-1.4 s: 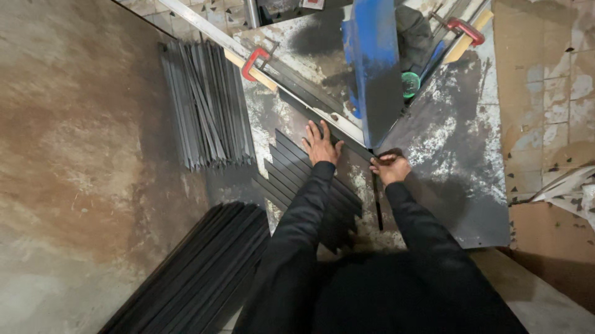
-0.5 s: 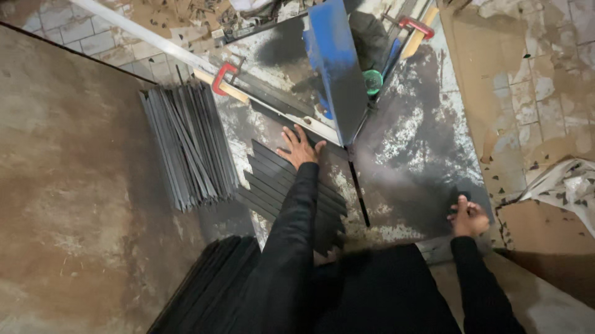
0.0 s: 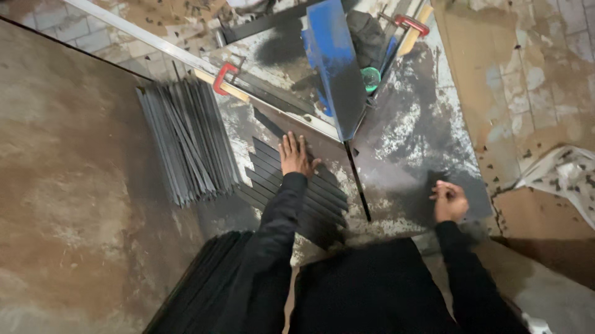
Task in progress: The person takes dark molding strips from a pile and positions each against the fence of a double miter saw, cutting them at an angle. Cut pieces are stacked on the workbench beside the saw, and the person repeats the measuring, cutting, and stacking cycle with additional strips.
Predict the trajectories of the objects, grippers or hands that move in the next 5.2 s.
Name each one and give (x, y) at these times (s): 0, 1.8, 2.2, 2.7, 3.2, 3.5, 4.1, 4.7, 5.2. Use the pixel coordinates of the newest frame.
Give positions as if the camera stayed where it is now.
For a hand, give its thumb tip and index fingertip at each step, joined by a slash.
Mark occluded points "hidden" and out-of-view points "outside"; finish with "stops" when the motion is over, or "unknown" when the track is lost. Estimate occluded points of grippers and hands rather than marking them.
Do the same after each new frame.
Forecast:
short dark molding strip: (296, 148) (296, 166) (296, 166) (296, 166) (296, 166) (296, 166) hidden hidden hidden
long dark molding strip: hidden hidden outside outside (138, 287) (385, 205) (412, 202) (404, 195) (405, 194)
left hand: (323, 156)/(301, 129) outside outside outside outside (219, 229)/(226, 220) (313, 155)/(287, 134) (321, 152)/(292, 136) (325, 153)/(295, 133)

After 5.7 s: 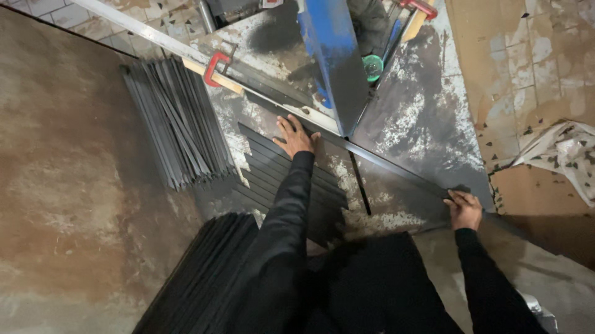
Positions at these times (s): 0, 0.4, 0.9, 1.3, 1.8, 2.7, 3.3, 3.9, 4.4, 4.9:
long dark molding strip: (400, 171) (395, 171) (472, 212) (419, 190) (376, 160) (361, 154) (422, 182) (377, 170) (318, 132) (306, 127)
short mitered dark molding piece: hidden hidden (294, 138) (294, 154) (288, 153) (288, 153) (288, 153) hidden hidden hidden
short mitered dark molding piece: hidden hidden hidden hidden hidden hidden (299, 122) (295, 148) (287, 146) (287, 146)
left hand: (321, 133)/(287, 111) (322, 133)/(286, 110) (312, 152)/(291, 122) (320, 172)/(302, 147) (327, 140)/(301, 119) (325, 131)/(292, 113) (323, 133)/(292, 111) (319, 165)/(301, 143) (332, 144)/(307, 120) (326, 138)/(298, 117)
right hand: (437, 188)/(442, 176) (441, 193)/(447, 183) (459, 204)/(464, 193) (395, 180)/(399, 166) (424, 187)/(429, 174) (417, 184)/(420, 171) (451, 198)/(456, 187) (405, 186)/(409, 173) (363, 154)/(366, 147) (350, 146)/(355, 143)

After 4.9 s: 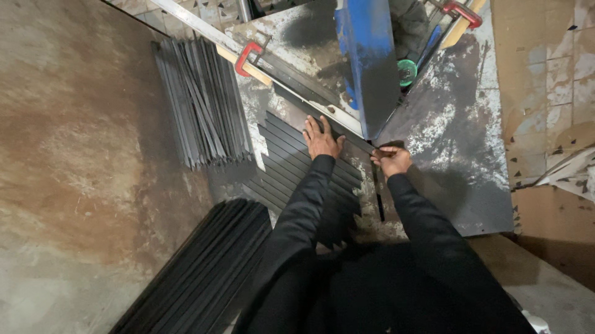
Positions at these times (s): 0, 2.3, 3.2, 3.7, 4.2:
bunch of short dark molding strips: (297, 178) (305, 175) (306, 192) (308, 197) (306, 202)
left hand: (347, 134)/(320, 110) (309, 207)/(283, 201) (335, 192)/(307, 194) (333, 207)/(299, 206) (183, 294)/(160, 302)
right hand: (370, 145)/(375, 142) (338, 158)/(348, 128) (307, 189)/(306, 164) (323, 193)/(322, 167) (363, 191)/(367, 176)

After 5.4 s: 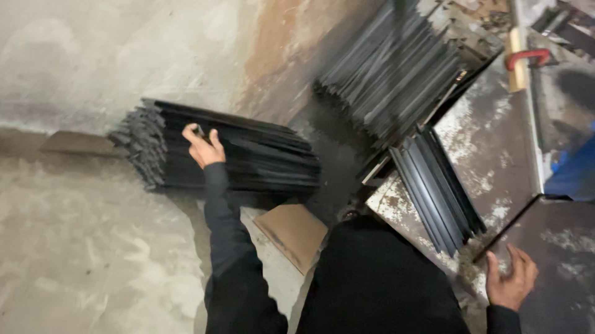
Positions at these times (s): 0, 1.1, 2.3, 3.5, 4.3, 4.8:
long dark molding strip: (242, 148) (592, 208) (514, 283) (507, 272) outside outside
short mitered dark molding piece: hidden hidden hidden hidden (510, 160) (474, 182)
left hand: (215, 127)/(192, 120) (394, 107)/(398, 107) (479, 182)/(485, 146) (484, 184)/(487, 141) (468, 174)/(489, 154) (442, 199)/(463, 177)
right hand: (489, 251)/(508, 246) (571, 293)/outside (514, 294)/(529, 290) (509, 289)/(523, 287) outside outside/(532, 331)

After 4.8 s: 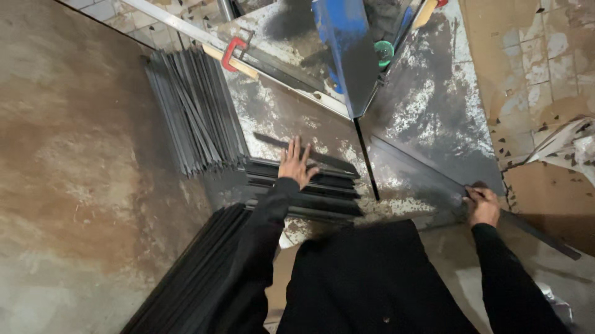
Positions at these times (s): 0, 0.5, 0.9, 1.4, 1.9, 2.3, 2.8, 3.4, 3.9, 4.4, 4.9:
long dark molding strip: (474, 197) (402, 159) (388, 146) (365, 137) (370, 140) (368, 139) (437, 166) (371, 142) (323, 115) (313, 112) (311, 111)
short mitered dark molding piece: hidden hidden hidden hidden hidden hidden (310, 119) (304, 155) stops
left hand: (320, 163)/(312, 135) (326, 157)/(309, 137) (339, 123)/(310, 102) (319, 109)/(286, 89) (330, 115)/(294, 93) (326, 111)/(290, 89) (317, 128)/(299, 99) (323, 160)/(306, 135) (336, 117)/(305, 96) (336, 118)/(297, 95) (339, 117)/(298, 94)
right hand: (458, 187)/(461, 174) (395, 160)/(398, 142) (429, 167)/(430, 153) (400, 157)/(402, 145) (432, 170)/(439, 159) (432, 172)/(440, 160) (468, 189)/(472, 173) (398, 160)/(403, 145) (366, 133)/(369, 130) (359, 129)/(364, 127) (467, 154)/(471, 167)

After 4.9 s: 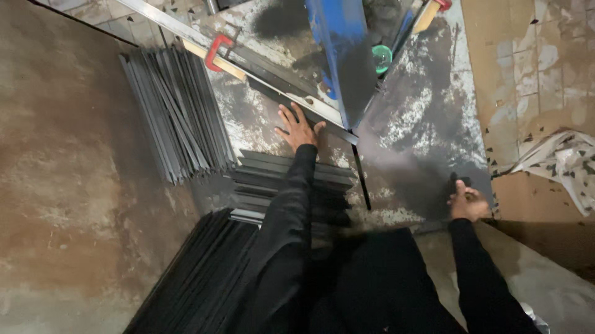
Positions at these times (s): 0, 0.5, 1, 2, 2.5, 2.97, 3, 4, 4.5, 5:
long dark molding strip: (302, 110) (299, 108) (298, 116) (387, 146) (379, 108) (376, 102) (376, 100) (383, 94) (384, 81) (407, 131)
short mitered dark molding piece: (295, 163) (295, 163) (295, 163) (295, 163) (295, 163) (295, 163) (295, 163) (297, 167) (297, 176) (308, 185)
left hand: (331, 117)/(289, 92) (324, 120)/(289, 89) (300, 130)/(294, 102) (353, 160)/(359, 146) (341, 149)/(336, 146) (341, 151)/(337, 145) (342, 149)/(338, 145) (268, 162)/(272, 149) (266, 161)/(269, 154) (270, 201)/(269, 193)
right hand: (459, 161)/(463, 174) (462, 169)/(467, 175) (372, 167)/(363, 152) (384, 131)/(381, 125) (362, 117)/(380, 87) (362, 103)/(383, 67) (364, 101)/(384, 66) (354, 126)/(371, 97) (354, 119)/(372, 81) (384, 162)/(387, 130)

